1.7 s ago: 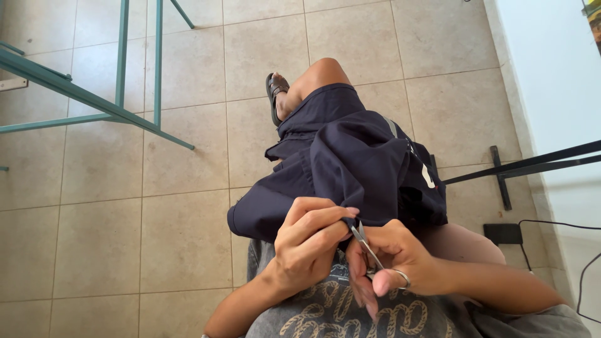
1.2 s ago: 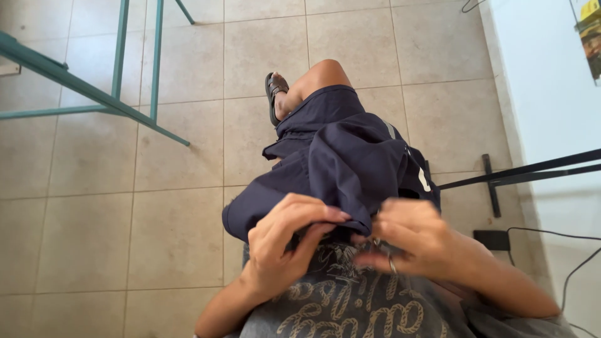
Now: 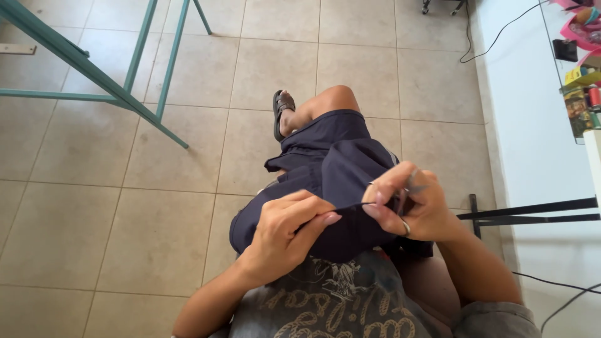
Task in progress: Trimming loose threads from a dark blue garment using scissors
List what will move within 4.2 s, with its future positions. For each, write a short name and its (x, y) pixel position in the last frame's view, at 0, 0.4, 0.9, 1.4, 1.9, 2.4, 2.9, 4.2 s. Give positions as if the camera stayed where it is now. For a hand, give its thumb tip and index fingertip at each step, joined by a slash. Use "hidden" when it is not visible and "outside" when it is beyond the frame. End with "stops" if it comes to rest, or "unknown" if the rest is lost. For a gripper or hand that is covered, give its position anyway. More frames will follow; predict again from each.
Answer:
dark blue garment with reflective stripes: (333, 174) (328, 167) (324, 168) (320, 169) (314, 173) (314, 172) (318, 173) (331, 170)
small metal scissors: (405, 195) (388, 204) (389, 202) (391, 204) (358, 166) (405, 192) (371, 257) (377, 253)
left hand: (334, 213)/(331, 219) (361, 232)/(341, 205) (344, 216)/(342, 208) (344, 222)/(337, 209) (337, 233)/(312, 237) (336, 220)/(341, 218) (340, 228)/(344, 227) (342, 225)/(343, 229)
right hand: (370, 208)/(384, 199) (348, 213)/(354, 197) (352, 210)/(369, 199) (355, 217)/(361, 192) (341, 193)/(333, 168) (393, 228)/(390, 180) (382, 309)/(354, 265) (362, 297)/(356, 256)

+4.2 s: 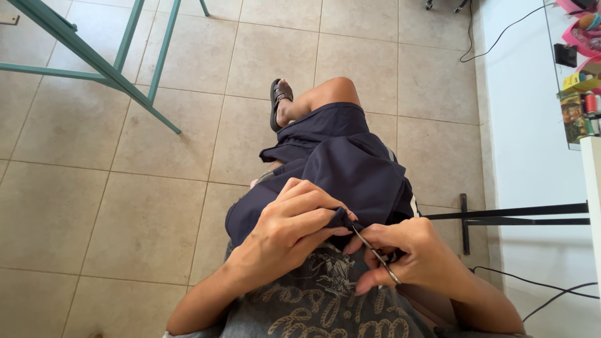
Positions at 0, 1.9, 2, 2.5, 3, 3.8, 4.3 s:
dark blue garment with reflective stripes: (333, 167) (342, 110) (336, 111) (342, 105) (333, 116) (330, 107) (327, 94)
small metal scissors: (375, 253) (400, 44) (397, 91) (366, 149) (379, 151) (372, 126) (417, 106)
left hand: (343, 224)/(343, 228) (321, 60)/(294, 65) (319, 42)/(308, 42) (356, 128)/(338, 120) (340, 141)/(341, 137) (337, 127)/(338, 131) (347, 98)/(351, 101)
right hand: (358, 296)/(353, 255) (376, 49)/(384, 33) (368, 89)/(380, 75) (351, 143)/(362, 137) (364, 143)/(365, 141) (348, 133)/(356, 129) (395, 111)/(406, 106)

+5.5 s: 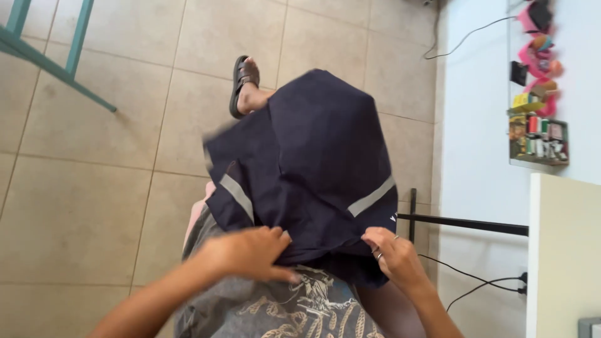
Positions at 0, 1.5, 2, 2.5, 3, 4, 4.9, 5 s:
dark blue garment with reflective stripes: (310, 174) (315, 167) (297, 196) (297, 202) (301, 190) (423, 91) (315, 119) (316, 111)
small metal scissors: (377, 253) (374, 276) (354, 305) (322, 316) (362, 285) hidden (369, 204) (394, 188)
left hand: (299, 262)/(295, 236) (333, 233)/(329, 242) (304, 292)/(304, 293) (296, 295)/(297, 295) (319, 296)/(320, 299) (243, 37)/outside (308, 154)/(309, 120) (308, 158)/(311, 130)
right hand: (382, 243)/(369, 235) (348, 250)/(347, 247) (344, 331)/(317, 309) (323, 325)/outside (334, 287)/(331, 275) (578, 9)/outside (341, 183)/(342, 171) (361, 172)/(360, 169)

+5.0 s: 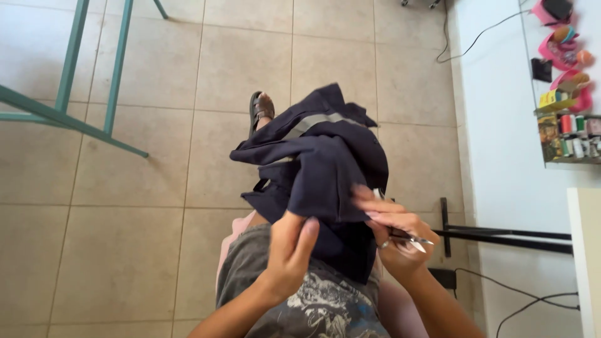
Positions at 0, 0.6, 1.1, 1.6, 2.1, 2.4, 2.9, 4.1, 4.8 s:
dark blue garment with reflective stripes: (319, 169) (321, 186) (301, 180) (306, 158) (302, 150) (301, 147) (305, 146) stops
small metal scissors: (406, 238) (424, 229) (381, 204) (388, 202) (359, 194) (392, 192) (357, 244) (356, 245) (368, 228)
left hand: (314, 220)/(316, 188) (326, 211)/(327, 219) (306, 226)/(317, 226) (322, 203)/(333, 206) (326, 198)/(336, 201) (324, 205)/(332, 207) (326, 207)/(333, 211) (330, 210)/(340, 216) (330, 214)/(336, 216)
right hand: (370, 223)/(369, 219) (381, 192)/(386, 195) (348, 203)/(354, 195) (356, 201)/(364, 195) (337, 200)/(341, 186) (369, 219)/(364, 199) (363, 260)/(332, 258) (337, 261)/(332, 265) (348, 212)/(340, 206)

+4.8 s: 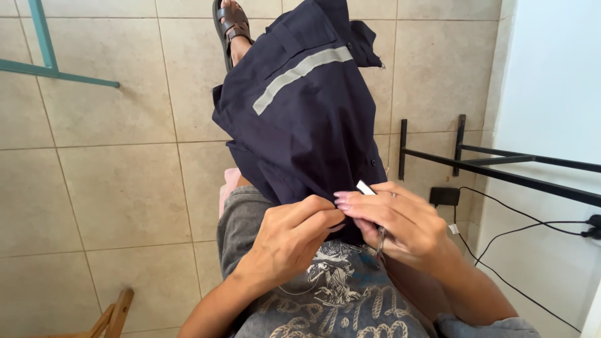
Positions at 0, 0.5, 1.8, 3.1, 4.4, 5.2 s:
dark blue garment with reflective stripes: (302, 117) (306, 119) (300, 127) (317, 119) (319, 120) (322, 118)
small metal scissors: (380, 239) (383, 229) (404, 182) (362, 242) stops
left hand: (331, 217)/(339, 218) (322, 223)/(332, 224) (344, 227)/(337, 237) (341, 214)/(326, 228) (339, 217)/(341, 221) (347, 223)/(346, 213)
right hand: (355, 212)/(345, 209) (355, 215)/(347, 204) (372, 188)/(376, 178) (366, 283)/(322, 261) stops

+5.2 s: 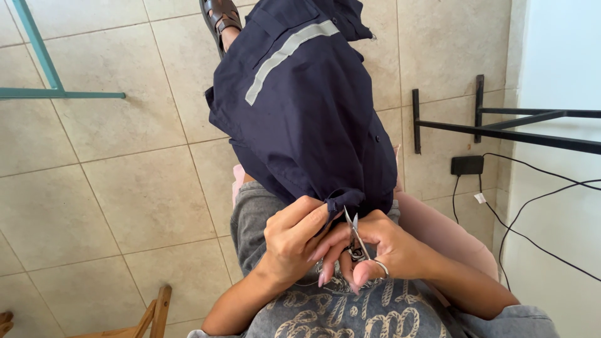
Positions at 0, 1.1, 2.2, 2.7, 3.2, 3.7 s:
dark blue garment with reflective stripes: (302, 108) (305, 109) (286, 178) (283, 191) (312, 204) outside
small metal scissors: (359, 239) (354, 235) (382, 305) (347, 268) hidden hidden
left hand: (342, 216)/(339, 205) (331, 216)/(338, 215) (292, 277)/(286, 281) (300, 270)/(298, 257) outside unknown
right hand: (353, 279)/(318, 260) (339, 269)/(326, 264) (341, 251)/(347, 265) (331, 240)/(328, 237) (419, 8)/outside (494, 258)/(582, 222)

